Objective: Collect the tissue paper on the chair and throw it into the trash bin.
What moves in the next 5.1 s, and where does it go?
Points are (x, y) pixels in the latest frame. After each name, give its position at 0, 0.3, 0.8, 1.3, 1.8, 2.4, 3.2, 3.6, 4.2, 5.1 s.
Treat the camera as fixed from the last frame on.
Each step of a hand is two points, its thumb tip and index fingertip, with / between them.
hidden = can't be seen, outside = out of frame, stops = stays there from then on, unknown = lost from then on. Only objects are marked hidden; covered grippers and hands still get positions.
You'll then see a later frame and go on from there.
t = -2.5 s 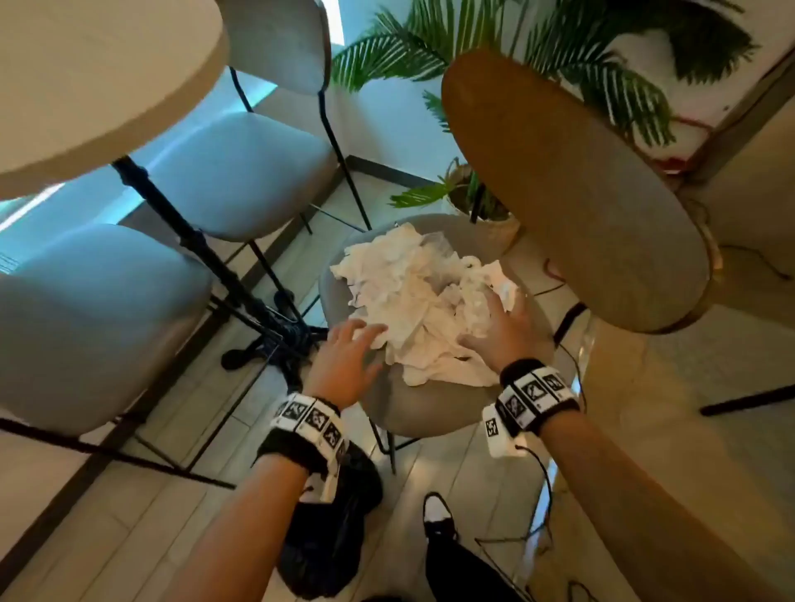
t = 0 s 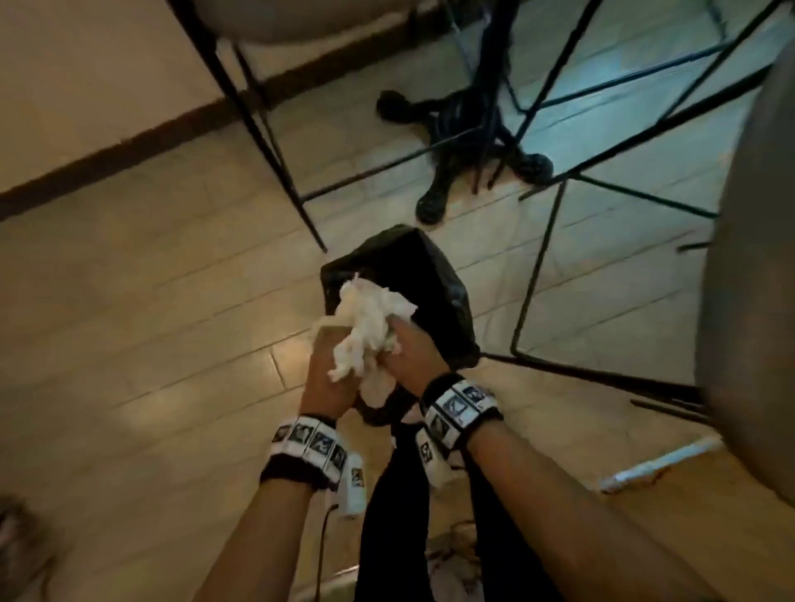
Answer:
crumpled white tissue bunch: (365, 328) (391, 312) (410, 306) (410, 306) (410, 306) (410, 306) (410, 306) (410, 306) (410, 306) hidden
crumpled white tissue bunch: hidden hidden hidden outside outside outside outside outside outside (386, 304)
left hand: (362, 365)/(346, 331) (388, 325)/(389, 324) (404, 344)/(401, 320) outside outside outside outside outside outside (385, 347)/(383, 320)
right hand: (374, 352)/(374, 331) (397, 322)/(395, 305) (414, 334)/(409, 316) outside outside outside outside outside outside (395, 324)/(393, 318)

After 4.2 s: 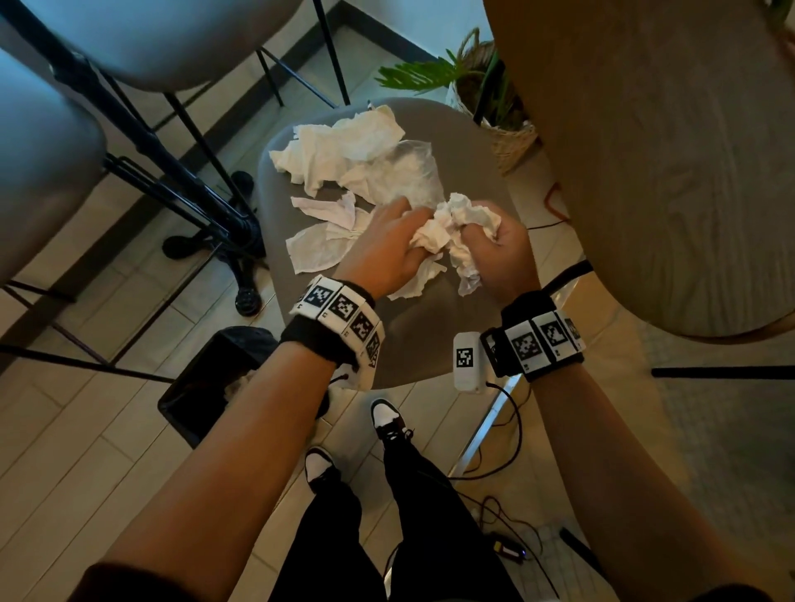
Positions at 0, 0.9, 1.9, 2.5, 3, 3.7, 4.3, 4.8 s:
crumpled white tissue bunch: (450, 233) (209, 404) (273, 393) (273, 393) (273, 393) (273, 393) (273, 393) hidden
bunch of tissue, clear plastic and cutlery: (379, 192) (379, 192) (379, 192) (379, 192) (386, 217) (382, 268) (159, 474) (247, 404)
left hand: (436, 245)/(433, 218) (183, 439)/(177, 422) (230, 406)/(229, 385) (334, 263)/(358, 225) (341, 238)/(341, 230) (360, 264)/(361, 265) (137, 485)/(148, 468) (245, 437)/(231, 408)
right hand: (467, 226)/(453, 212) (174, 422)/(177, 417) (262, 384)/(250, 363) (396, 274)/(386, 247) (414, 250)/(410, 250) (405, 276)/(390, 276) (170, 462)/(161, 456) (264, 416)/(254, 406)

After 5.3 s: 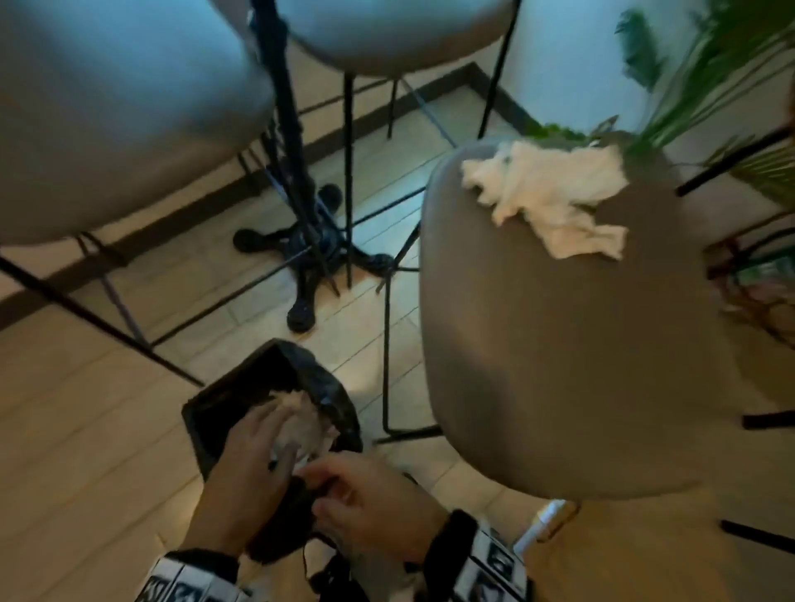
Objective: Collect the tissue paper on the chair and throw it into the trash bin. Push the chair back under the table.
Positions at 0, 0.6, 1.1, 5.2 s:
crumpled white tissue bunch: (549, 190) (546, 202) (535, 227) hidden
left hand: (296, 443)/(294, 409) (535, 247)/(573, 151) (554, 238)/(563, 187) unknown
right hand: (312, 500)/(291, 474) (592, 268)/(598, 160) (562, 238)/(565, 190) unknown

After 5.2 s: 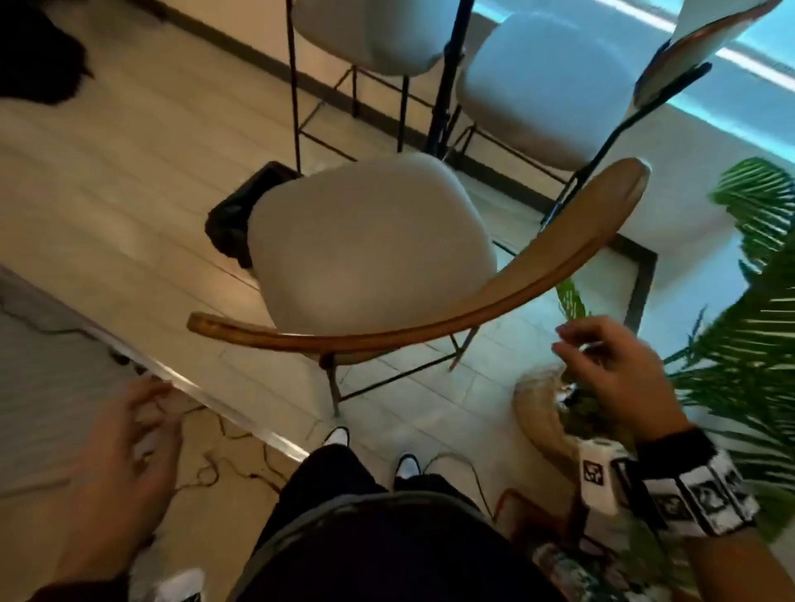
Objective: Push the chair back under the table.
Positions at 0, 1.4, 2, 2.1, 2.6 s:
gray chair with wooden backrest: (373, 254) (365, 204) (361, 147) (365, 142) (365, 140)

